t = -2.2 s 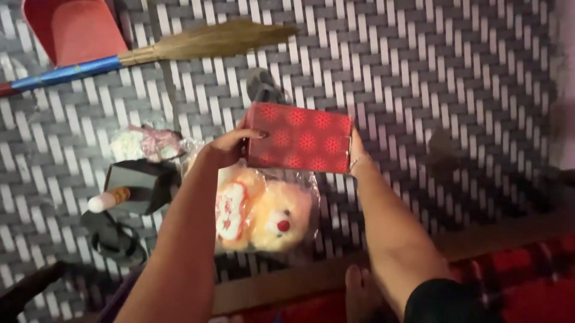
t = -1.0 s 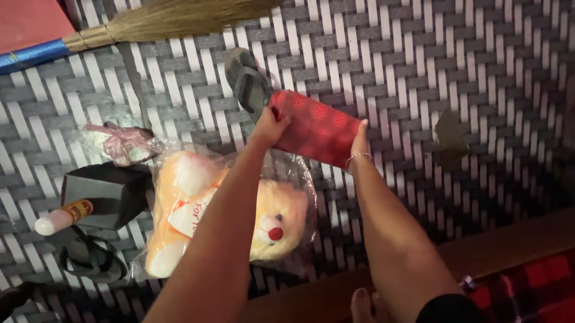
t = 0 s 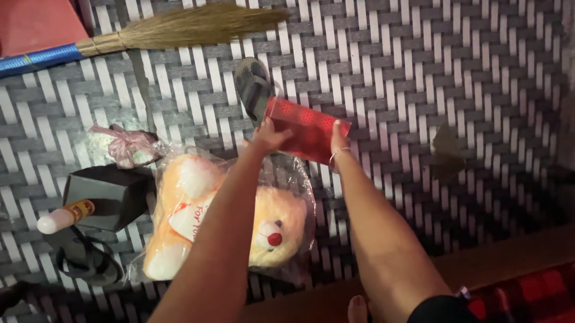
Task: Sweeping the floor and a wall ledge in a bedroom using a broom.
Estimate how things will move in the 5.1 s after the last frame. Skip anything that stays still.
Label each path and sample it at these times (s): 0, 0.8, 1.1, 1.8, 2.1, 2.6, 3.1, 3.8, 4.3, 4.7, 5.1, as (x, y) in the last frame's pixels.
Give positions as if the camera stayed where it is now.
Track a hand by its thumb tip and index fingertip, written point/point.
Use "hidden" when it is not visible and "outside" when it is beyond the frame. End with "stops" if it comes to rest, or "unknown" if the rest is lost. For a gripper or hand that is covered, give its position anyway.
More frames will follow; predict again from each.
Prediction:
red patterned gift box: (306, 131) (317, 148) (322, 155) stops
left hand: (295, 132)/(269, 114) (301, 180)/(305, 176) (308, 182)/(306, 173) (196, 196)/(185, 173) (102, 287)/(88, 240) unknown
right hand: (337, 120)/(342, 136) (323, 145)/(355, 134) (316, 161)/(345, 143) (286, 171)/(310, 144) (293, 212)/(318, 177) unknown

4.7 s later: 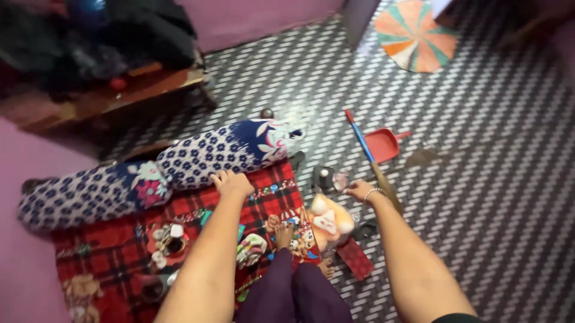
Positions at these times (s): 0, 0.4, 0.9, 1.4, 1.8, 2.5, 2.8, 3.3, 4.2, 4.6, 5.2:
left hand: (250, 188)/(240, 181) (293, 188)/(285, 184) (324, 211)/(312, 199) (346, 228)/(342, 220) (364, 245)/(364, 237) (374, 253)/(375, 244) (381, 253)/(381, 244) (383, 264)/(383, 254) outside outside outside
right hand: (344, 193)/(350, 192) (365, 227)/(369, 228) (376, 254)/(379, 255) (396, 285)/(398, 286) outside/(405, 322) outside outside outside outside outside outside

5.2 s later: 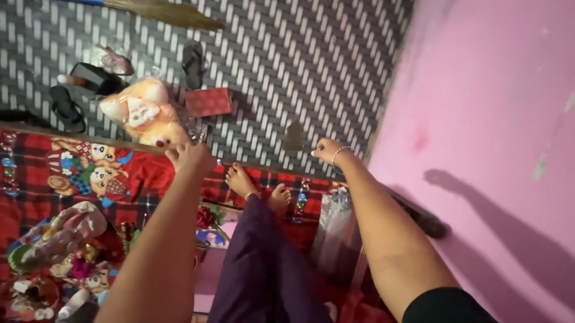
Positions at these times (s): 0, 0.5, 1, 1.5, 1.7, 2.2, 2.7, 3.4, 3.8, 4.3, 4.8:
left hand: (208, 158)/(204, 152) (182, 146)/(176, 142) (166, 146)/(159, 146) (173, 116)/(164, 113) (200, 89)/(191, 86) (251, 69)/(244, 69) (234, 55)/(229, 59) (196, 3)/(196, 10) (163, 12)/(162, 24) (153, 10)/(154, 20) (154, 13)/(154, 25)
right hand: (313, 154)/(318, 152) (275, 133)/(282, 125) (260, 114)/(267, 108) (257, 66)/(258, 61) (302, 64)/(305, 59) (309, 39)/(310, 35) (271, 11)/(273, 11) outside outside outside outside

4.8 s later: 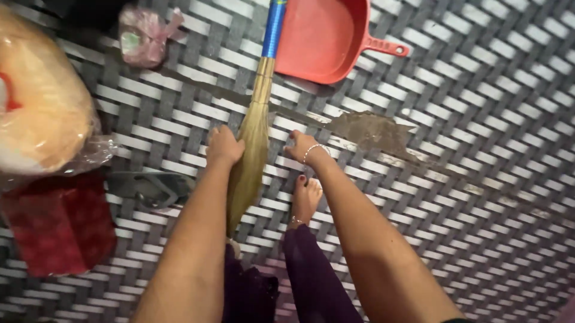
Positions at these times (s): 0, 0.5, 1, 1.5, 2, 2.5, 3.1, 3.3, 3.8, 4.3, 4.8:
grass broom with blue and red handle: (263, 81) (256, 80) (255, 76) (239, 125) (188, 175) (117, 219) outside outside hidden hidden outside
left hand: (241, 141)/(226, 129) (257, 139)/(241, 120) (240, 152)/(231, 123) (172, 201)/(193, 179) (109, 232)/(131, 191) (134, 249)/(136, 197) outside outside unknown
right hand: (285, 148)/(292, 137) (274, 129)/(276, 116) (291, 84)/(271, 45) (293, 95)/(258, 59) (271, 166)/(261, 155) (220, 217)/(215, 189) outside outside unknown

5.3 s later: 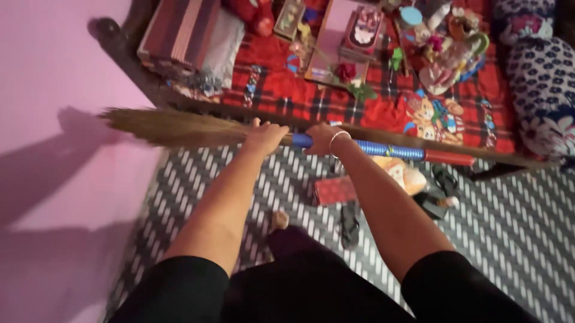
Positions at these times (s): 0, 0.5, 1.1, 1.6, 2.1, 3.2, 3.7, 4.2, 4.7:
grass broom with blue and red handle: (277, 138) (276, 65) outside outside outside outside outside outside outside
left hand: (276, 139)/(283, 133) (277, 73)/(283, 65) outside outside outside outside outside outside outside
right hand: (306, 152)/(309, 140) (305, 85)/(311, 73) (307, 5)/outside outside outside outside outside outside outside

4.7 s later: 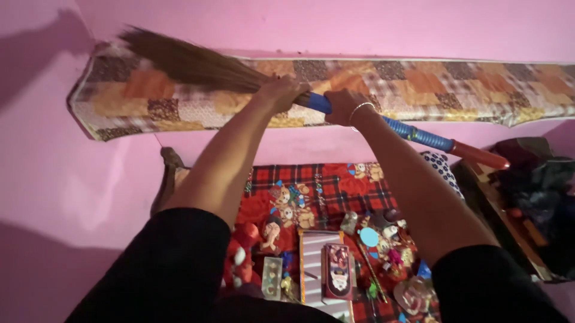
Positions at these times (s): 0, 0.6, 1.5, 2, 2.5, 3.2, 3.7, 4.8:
grass broom with blue and red handle: (291, 94) (242, 80) (225, 92) (241, 104) (333, 136) (323, 138) (357, 169) (339, 155)
left hand: (291, 96)/(306, 91) (241, 81)/(256, 76) (238, 102)/(244, 93) (249, 113)/(255, 110) (339, 144)/(343, 145) (336, 147)/(342, 145) (351, 173)/(364, 174) (330, 162)/(339, 162)
right hand: (328, 117)/(329, 105) (275, 96)/(275, 84) (247, 109)/(257, 101) (258, 125)/(266, 119) (337, 166)/(348, 160) (335, 168)/(344, 163) (370, 194)/(381, 189) (348, 182)/(356, 175)

